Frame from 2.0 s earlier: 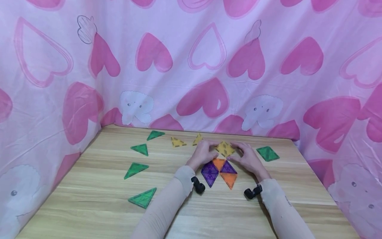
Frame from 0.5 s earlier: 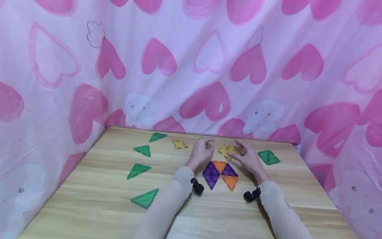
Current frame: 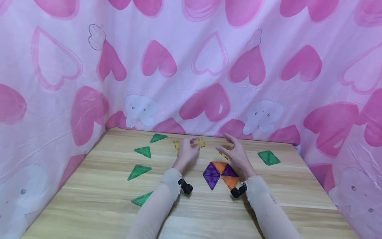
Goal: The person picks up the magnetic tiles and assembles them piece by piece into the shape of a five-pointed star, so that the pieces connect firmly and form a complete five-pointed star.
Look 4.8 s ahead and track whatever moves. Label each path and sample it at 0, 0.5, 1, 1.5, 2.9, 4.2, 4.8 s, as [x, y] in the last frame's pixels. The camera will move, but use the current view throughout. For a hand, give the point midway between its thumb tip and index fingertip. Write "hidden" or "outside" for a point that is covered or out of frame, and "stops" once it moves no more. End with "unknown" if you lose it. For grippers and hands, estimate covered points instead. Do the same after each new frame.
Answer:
yellow triangular magnetic tile: [177, 145] [177, 145] [180, 146] [182, 148] [187, 150] stops
yellow triangular magnetic tile: [201, 143] [201, 143] [200, 144] [199, 148] hidden [195, 150] [195, 148]
left hand: [200, 142] [186, 142] [181, 146] [183, 148] [187, 151] [187, 150] [169, 143]
right hand: [221, 140] [203, 139] [196, 144] [198, 150] unknown

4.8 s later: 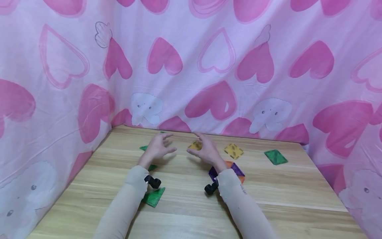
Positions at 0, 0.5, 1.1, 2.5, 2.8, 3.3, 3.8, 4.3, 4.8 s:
green triangular magnetic tile: [162, 132] [162, 132] [162, 132] [163, 135] [162, 135] [166, 136] [169, 142] stops
green triangular magnetic tile: [144, 148] [144, 148] [144, 148] [152, 146] [152, 147] [152, 147] [155, 145] stops
left hand: [174, 141] [159, 140] [151, 145] [151, 146] [150, 144] [152, 149] [149, 149] [151, 148] [153, 148]
right hand: [191, 141] [181, 141] [171, 143] [166, 140] [165, 142] [168, 143] [171, 149] [166, 147] [165, 147]

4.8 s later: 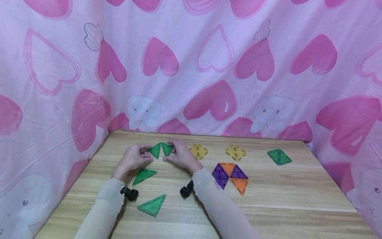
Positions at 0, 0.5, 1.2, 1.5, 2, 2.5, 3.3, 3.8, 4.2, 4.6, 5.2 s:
green triangular magnetic tile: [144, 175] [144, 175] [144, 175] [144, 175] [144, 175] [144, 175] [144, 175] [146, 175] [150, 177] [151, 178] [151, 182]
green triangular magnetic tile: [153, 206] [153, 206] [153, 206] [153, 206] [153, 206] [153, 206] [153, 203] [157, 192] [158, 190] [159, 187] [158, 185]
left hand: [151, 153] [153, 154] [153, 153] [152, 150] [148, 153] [145, 162] [144, 171] [146, 173] [151, 176] [153, 177] [153, 178]
right hand: [165, 151] [164, 151] [165, 150] [167, 148] [168, 153] [166, 168] [152, 202] [159, 194] [161, 191] [161, 188] [151, 186]

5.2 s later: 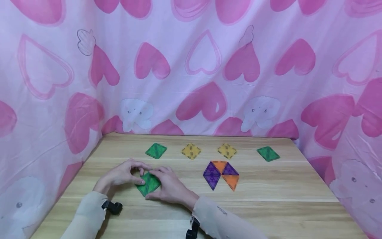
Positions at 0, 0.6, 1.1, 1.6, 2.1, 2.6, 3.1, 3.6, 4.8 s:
purple and orange magnetic tile assembly: [221, 174] [221, 174] [221, 174] [221, 174] [221, 174] [221, 174] [221, 174] [221, 174] [211, 176]
left hand: [147, 178] [147, 178] [144, 176] [144, 175] [144, 177] [146, 178] [146, 177] [146, 177] [192, 170]
right hand: [145, 185] [143, 182] [150, 181] [152, 179] [155, 176] [153, 178] [153, 180] [197, 158] [219, 172]

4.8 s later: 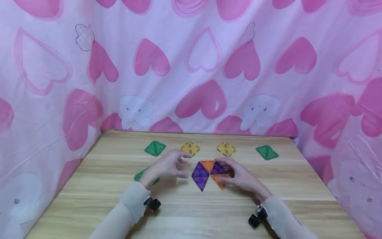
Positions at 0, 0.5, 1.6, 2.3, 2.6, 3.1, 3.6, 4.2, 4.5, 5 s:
left hand: [190, 168] [200, 177] [204, 180] [204, 180] [204, 170] [205, 174] [204, 171] [201, 169] [203, 171] [204, 162]

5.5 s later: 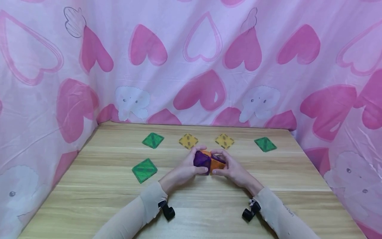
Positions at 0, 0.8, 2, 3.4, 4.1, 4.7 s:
purple and orange magnetic tile assembly: [209, 162] [205, 164] [205, 167] [203, 172] [202, 174] [201, 178]
green square of two joined magnetic tiles: [265, 144] [265, 144] [265, 144] [264, 145] [257, 154] [248, 161]
left hand: [207, 159] [201, 164] [204, 168] [200, 172] [198, 173] [197, 175]
right hand: [212, 162] [209, 164] [213, 163] [271, 147] [268, 153] [255, 161]

